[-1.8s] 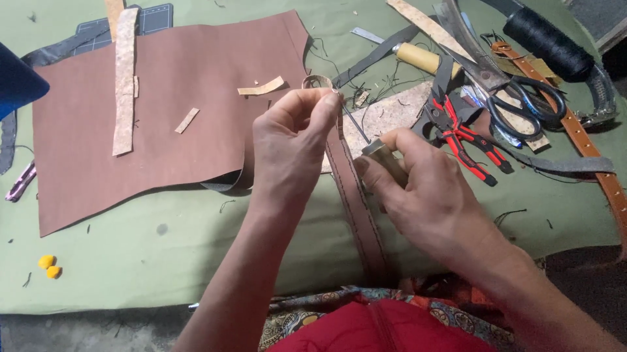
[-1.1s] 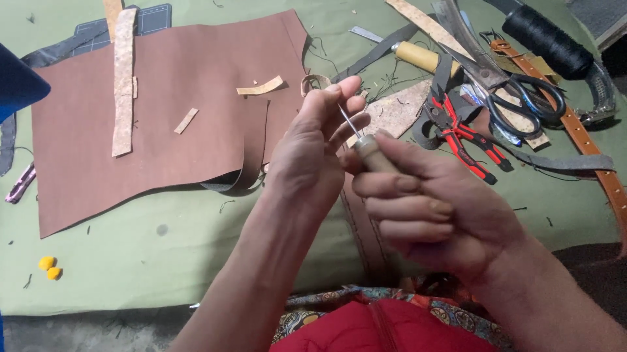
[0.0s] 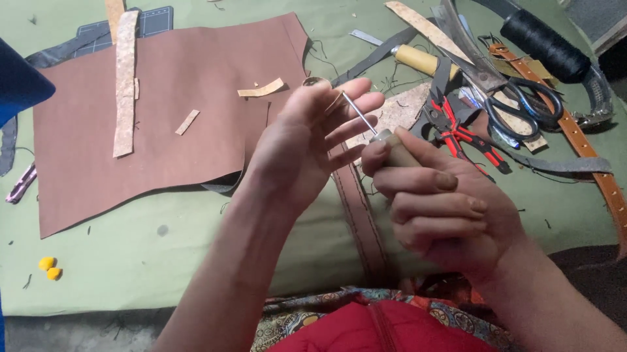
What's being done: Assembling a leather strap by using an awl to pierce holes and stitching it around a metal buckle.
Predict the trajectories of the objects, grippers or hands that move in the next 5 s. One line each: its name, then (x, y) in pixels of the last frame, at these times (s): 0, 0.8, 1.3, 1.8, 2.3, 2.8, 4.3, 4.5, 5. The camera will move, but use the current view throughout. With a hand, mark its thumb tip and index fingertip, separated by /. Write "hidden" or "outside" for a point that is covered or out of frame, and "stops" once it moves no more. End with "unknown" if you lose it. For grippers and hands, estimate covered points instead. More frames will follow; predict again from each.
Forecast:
wooden-handled awl: (390, 145) (374, 161) (368, 173) (362, 164) (353, 163) (373, 127) (372, 145) (366, 141) (372, 147)
small tan leather strip: (334, 101) (319, 120) (322, 141) (314, 137) (314, 137) (313, 90) (328, 92) (324, 96) (331, 94)
left hand: (325, 88)/(368, 84) (340, 96)/(359, 107) (349, 119)/(357, 117) (338, 124)/(351, 123) (340, 128)/(352, 128) (324, 64)/(349, 73) (329, 93)/(334, 95) (323, 90)/(332, 91) (330, 93)/(336, 95)
right hand: (399, 132)/(389, 147) (381, 145)/(359, 170) (370, 155)/(351, 182) (357, 146)/(349, 169) (346, 148)/(347, 179) (379, 113)/(368, 134) (351, 156)/(363, 159) (361, 135)/(381, 168) (350, 157)/(380, 140)

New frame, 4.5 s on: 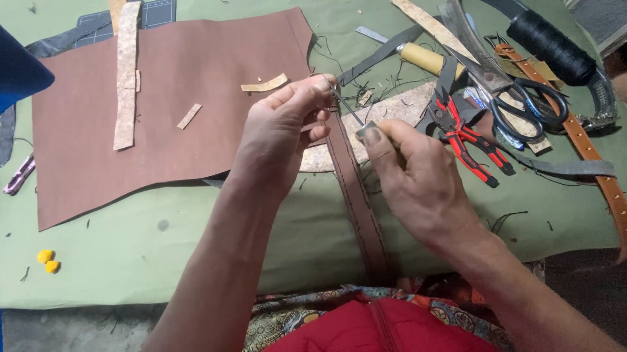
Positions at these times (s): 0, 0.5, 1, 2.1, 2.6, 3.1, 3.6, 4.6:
wooden-handled awl: (372, 137) (377, 144) (372, 149) (366, 165) (371, 158) (369, 164) (365, 163) (366, 169)
small tan leather strip: (331, 90) (338, 88) (339, 87) (336, 108) (354, 110) (354, 108) (352, 98) (353, 125)
left hand: (330, 84)/(339, 85) (337, 87)/(343, 90) (338, 91)/(341, 98) (337, 114)/(344, 114) (337, 110)/(334, 115) (326, 113)/(323, 118) (327, 104)/(340, 103) (328, 130)/(357, 118)
right hand: (368, 131)/(386, 165) (355, 154)/(386, 137) (353, 158)/(360, 164) (362, 147)/(340, 166) (354, 158)/(370, 189) (353, 170)/(367, 180) (347, 169)/(365, 182) (366, 153)/(355, 171)

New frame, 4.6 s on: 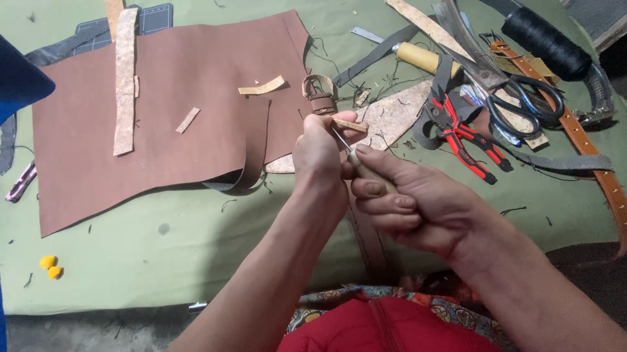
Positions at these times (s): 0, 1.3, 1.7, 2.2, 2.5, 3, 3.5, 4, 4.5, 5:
wooden-handled awl: (362, 168) (390, 132) (374, 133) (371, 136) (377, 142) (377, 144) (476, 32) (402, 123) (402, 106) (396, 116)
small tan leather strip: (348, 125) (346, 86) hidden hidden hidden hidden hidden (347, 86) (348, 89) (348, 83)
left hand: (323, 131)/(352, 118) (350, 95)/(352, 93) (331, 100)/(337, 101) (333, 88)/(336, 96) (329, 92)/(334, 96) (332, 94)/(328, 113) (373, 175)/(376, 187) (346, 92)/(349, 100) (345, 93)/(350, 100) (339, 88)/(336, 114)
right hand: (361, 153)/(351, 171) (409, 99)/(367, 129) (351, 126)/(349, 66) (356, 122)/(341, 78) (360, 119)/(339, 81) (366, 127)/(346, 82) outside/(460, 1) (375, 88)/(348, 85) (355, 84)/(362, 88) (360, 73)/(350, 85)

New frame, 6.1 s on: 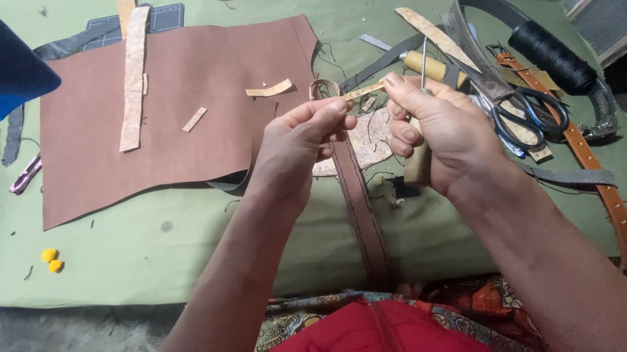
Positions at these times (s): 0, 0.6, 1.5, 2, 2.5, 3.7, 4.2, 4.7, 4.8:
wooden-handled awl: (419, 119) (408, 138) (390, 163) (402, 175) (409, 176) (418, 171) (425, 176) (418, 156) (416, 156)
small tan leather strip: (363, 91) (355, 99) (352, 146) (368, 154) (373, 164) (383, 146) (381, 124) (363, 112) (361, 111)
small tan leather strip: (195, 119) (195, 119) (195, 119) (195, 119) hidden hidden (391, 142) (369, 121) (366, 120)
left hand: (343, 104)/(349, 113) (337, 108)/(340, 105) (352, 148)/(351, 153) (361, 169)/(361, 166) (202, 109)/(198, 107) (183, 91)/(185, 89) (363, 127)/(352, 125) (346, 105)/(341, 104) (345, 107)/(339, 107)
right hand: (388, 78)/(401, 85) (382, 91)/(394, 107) (351, 134)/(360, 150) (373, 147)/(382, 158) (384, 152)/(393, 157) (389, 141)/(391, 154) (393, 136)/(393, 139) (389, 116)/(394, 117) (388, 113)/(393, 121)

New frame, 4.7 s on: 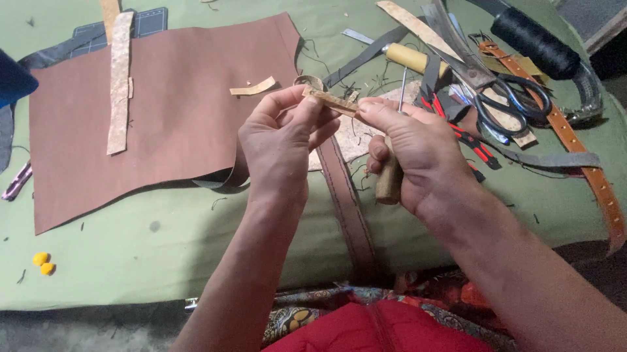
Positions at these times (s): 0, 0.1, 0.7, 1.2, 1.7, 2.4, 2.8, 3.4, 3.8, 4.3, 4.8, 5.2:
wooden-handled awl: (394, 142) (392, 142) (388, 145) (384, 159) (380, 156) (387, 131) (388, 136) (436, 123) (368, 153) (365, 156) (363, 157) (360, 160)
small tan leather strip: (331, 105) (327, 104) (327, 107) (327, 106) (327, 104) (323, 99) (325, 96) (315, 95) (304, 91) stops
left hand: (318, 94)/(314, 93) (317, 95)/(311, 96) (319, 96)/(316, 105) (318, 93)/(308, 87) (307, 95)/(304, 89) (310, 91)/(303, 82) (320, 96)/(309, 79) (311, 97)/(295, 81) (301, 90)/(287, 92) (305, 95)/(293, 94) (315, 99)/(319, 103) (313, 97)/(313, 104)
right hand: (362, 103)/(368, 104) (361, 100)/(368, 108) (352, 112)/(366, 109) (351, 116)/(346, 119) (351, 116)/(341, 117) (350, 108)/(355, 110) (355, 106)/(361, 112) (452, 83)/(414, 100) (341, 133)/(309, 106) (340, 149)/(323, 97) (334, 145)/(316, 96) (334, 141)/(318, 104)

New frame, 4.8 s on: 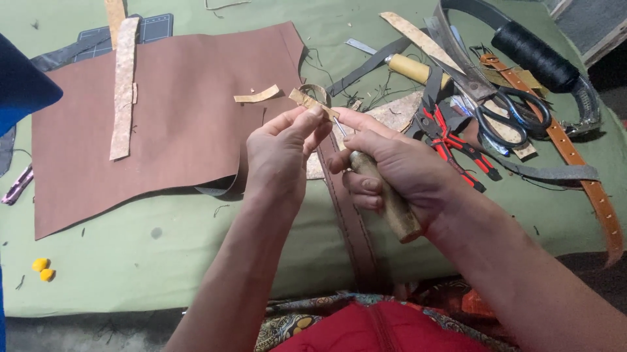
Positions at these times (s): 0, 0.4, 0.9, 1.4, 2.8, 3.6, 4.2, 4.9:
wooden-handled awl: (365, 168) (363, 171) (362, 171) (364, 179) (425, 195) (392, 169) (338, 98) (352, 99)
small tan leather strip: (313, 105) (312, 104) (314, 109) (317, 108) (350, 126) (355, 132) stops
red and black pliers: (447, 144) (447, 144) (447, 144) (447, 144) (447, 144) (447, 144) (446, 150) (432, 172)
left hand: (319, 109)/(323, 113) (317, 108)/(317, 114) (320, 117)/(318, 120) (326, 126)/(323, 126) (354, 145)/(351, 142) (384, 179)/(394, 150) (336, 93)/(334, 98) (352, 91)/(344, 89)
right hand: (338, 156)/(320, 107) (338, 152)/(321, 113) (344, 150)/(334, 113) (346, 165)/(325, 126) (405, 171)/(395, 170) (386, 140)/(378, 142) (438, 172)/(469, 142) (422, 183)/(440, 182)

